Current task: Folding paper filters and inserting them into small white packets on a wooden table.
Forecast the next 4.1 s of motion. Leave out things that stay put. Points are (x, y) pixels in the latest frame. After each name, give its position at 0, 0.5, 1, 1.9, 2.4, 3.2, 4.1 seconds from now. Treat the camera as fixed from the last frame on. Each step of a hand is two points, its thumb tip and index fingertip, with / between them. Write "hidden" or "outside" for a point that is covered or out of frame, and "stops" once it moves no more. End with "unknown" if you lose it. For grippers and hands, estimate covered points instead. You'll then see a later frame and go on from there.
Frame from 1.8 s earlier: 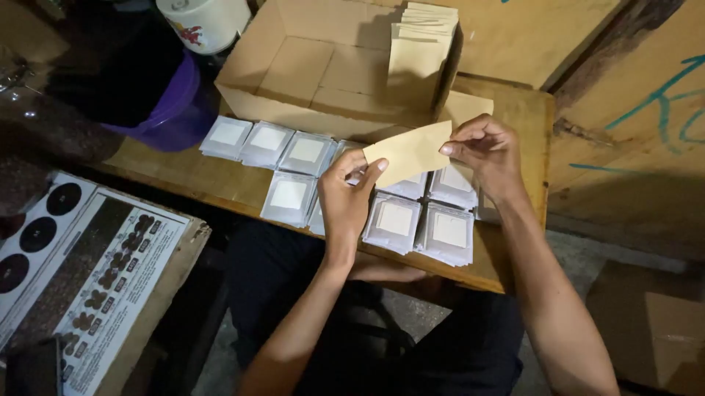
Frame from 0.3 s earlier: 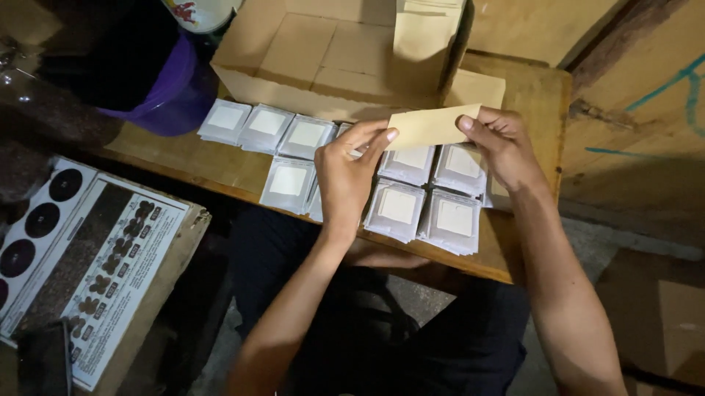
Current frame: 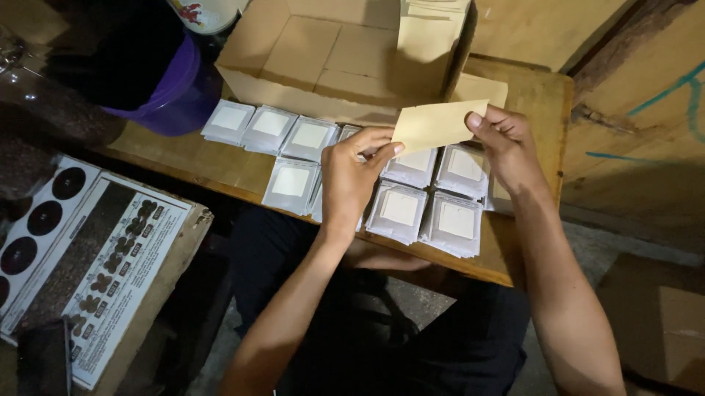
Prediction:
tan paper envelope: (438, 125) (439, 129) (449, 122) (411, 100) (379, 129) (351, 132) (373, 135)
left hand: (402, 146)/(400, 132) (406, 131)/(402, 127) (411, 151)/(409, 141) (419, 148)/(350, 89) (404, 154)/(334, 92) (368, 147)/(312, 107) (391, 152)/(328, 115)
right hand: (468, 118)/(454, 109) (467, 117)/(453, 112) (481, 110)/(467, 96) (428, 149)/(419, 134) (408, 177)/(400, 158) (413, 169)/(403, 166) (417, 168)/(410, 140)

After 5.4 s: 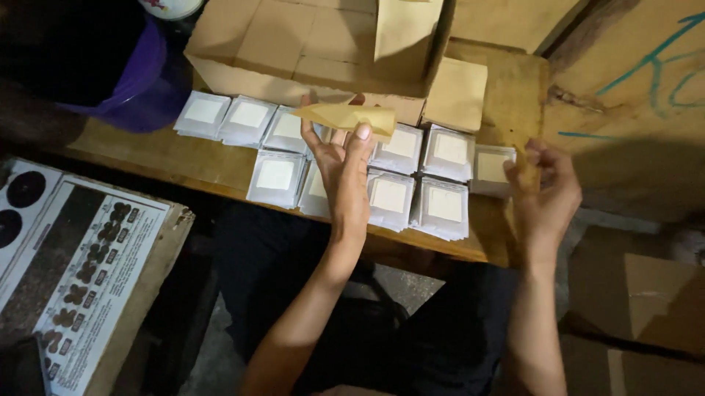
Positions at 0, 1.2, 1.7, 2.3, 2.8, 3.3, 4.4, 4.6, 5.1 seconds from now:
tan paper envelope: (347, 118) (373, 148) (407, 159) (409, 157) (402, 159) (399, 159) (465, 189) (491, 169) (513, 150)
white paper filter packet: (492, 168) (507, 206) (471, 210) (463, 205) (445, 200) hidden hidden hidden hidden
left hand: (363, 129)/(306, 99) (387, 159)/(329, 134) (414, 171)/(357, 141) (424, 174)/(364, 142) (418, 168)/(356, 140) (406, 166)/(357, 145) (449, 166)/(453, 175) (456, 198)/(455, 186) (448, 200)/(447, 169)
right hand: (521, 156)/(531, 145) (507, 197)/(536, 196) (468, 193)/(480, 191) (458, 188)/(462, 180) (448, 187)/(451, 177) (449, 199)/(446, 177) (503, 154)/(491, 175) (536, 136)/(517, 154) (563, 115)/(552, 131)

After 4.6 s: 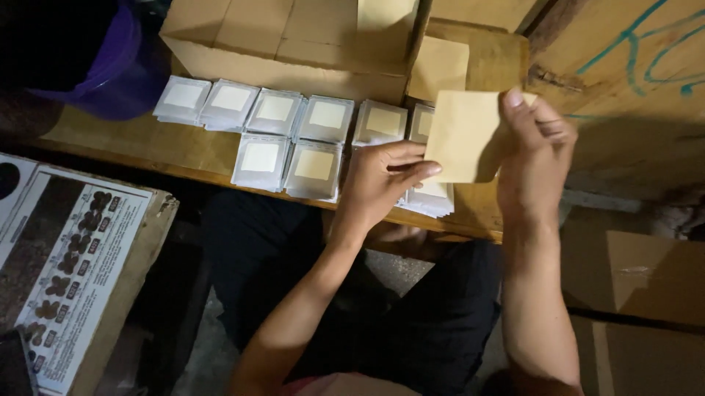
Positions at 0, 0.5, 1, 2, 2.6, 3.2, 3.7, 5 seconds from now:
tan paper envelope: (470, 135) (489, 108) (434, 56) outside (381, 8) (374, 8) (370, 6) (387, 2)
tan paper envelope: (441, 66) (441, 66) (441, 66) (441, 66) (441, 66) (441, 66) (441, 66) (473, 37)
left hand: (437, 166)/(436, 155) (429, 168)/(427, 138) (413, 76)/(412, 69) outside (353, 19)/outside (349, 26)/(361, 20) (352, 27)/(357, 8) (362, 18)/outside
right hand: (513, 99)/(495, 119) (538, 77)/(528, 95) (497, 52)/(493, 59) outside (418, 7)/outside (423, 5)/outside (413, 12)/outside (481, 54)/(500, 70)

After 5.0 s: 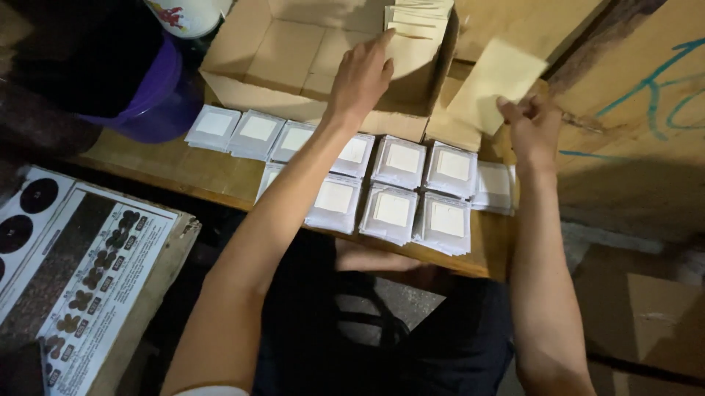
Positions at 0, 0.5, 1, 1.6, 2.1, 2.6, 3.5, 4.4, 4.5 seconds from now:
tan paper envelope: (496, 86) (516, 78) (449, 107) (426, 117) (422, 117) (423, 123) (442, 121) (429, 119) (427, 118)
left hand: (388, 61)/(389, 27) (450, 89)/(438, 67) (390, 123)/(386, 120) (370, 135)/(369, 132) (367, 131)/(367, 128) (367, 133)/(367, 131) (388, 147)/(383, 133) (381, 142)/(374, 120) (380, 140)/(372, 118)
right hand: (502, 98)/(521, 115) (465, 105)/(493, 76) (461, 104)/(479, 79) (437, 122)/(458, 108) (432, 129)/(448, 106) (440, 115)/(443, 119) (464, 107)/(451, 116) (465, 114)/(452, 112) (461, 114)/(449, 109)

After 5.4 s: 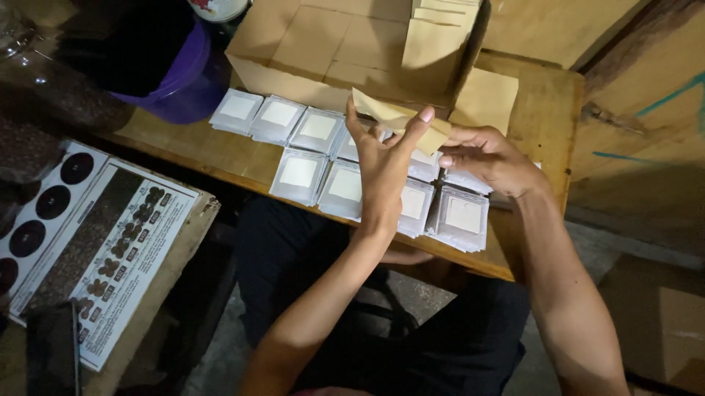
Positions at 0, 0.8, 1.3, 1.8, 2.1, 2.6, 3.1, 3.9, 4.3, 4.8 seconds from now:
tan paper envelope: (399, 120) (363, 127) (366, 142) (368, 144) (368, 144) (384, 148) (409, 165) stops
white paper filter packet: (506, 188) (506, 188) (506, 188) (508, 188) (513, 190) (562, 198) (504, 203) (468, 207) (464, 209) (454, 207)
left hand: (436, 104)/(348, 92) (383, 116)/(324, 113) (391, 122)/(327, 124) (390, 127)/(332, 129) (391, 126)/(332, 128) (399, 143)/(350, 131) (423, 149)/(367, 148) (420, 149)/(359, 147) (433, 161)/(357, 145) (428, 160)/(356, 148)
right hand: (443, 166)/(428, 131) (504, 106)/(506, 87) (506, 201)/(547, 188) (507, 196)/(541, 188) (519, 199)/(537, 198) (582, 210)/(593, 204) (528, 206)/(542, 178) (473, 192)/(493, 186) (461, 192)/(477, 183) (457, 191)/(482, 182)

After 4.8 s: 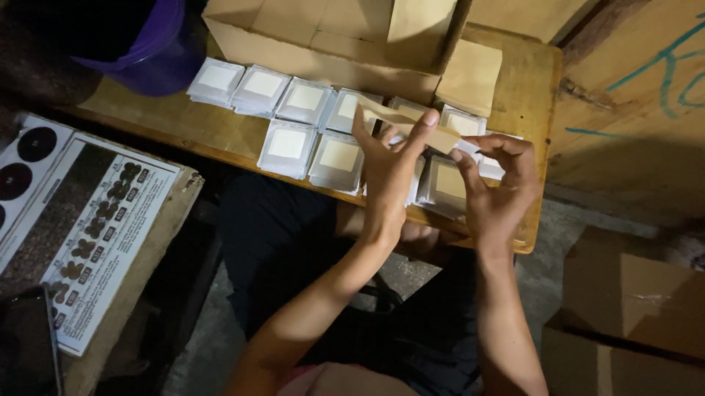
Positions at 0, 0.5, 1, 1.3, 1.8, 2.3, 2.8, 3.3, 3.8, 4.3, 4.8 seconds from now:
tan paper envelope: (410, 123) (421, 131) (430, 127) (475, 87) (452, 69) (453, 26) (461, 14) (461, 63) (454, 75) outside (415, 17)
left hand: (436, 108)/(354, 109) (441, 113)/(367, 114) (415, 100)/(392, 111) (414, 82)/(350, 68) (440, 26)/(424, 55) outside/(433, 8) (446, 80)/(438, 37) (426, 115)/(420, 56) (432, 59)/(424, 60) outside outside
right hand: (455, 149)/(481, 138) (459, 158)/(470, 120) (429, 149)/(456, 112) (491, 81)/(505, 74) (474, 28)/(491, 60) (467, 45)/(476, 62) (463, 63)/(484, 21) (498, 48)/(492, 43) (488, 43)/(482, 57) outside (464, 3)/outside

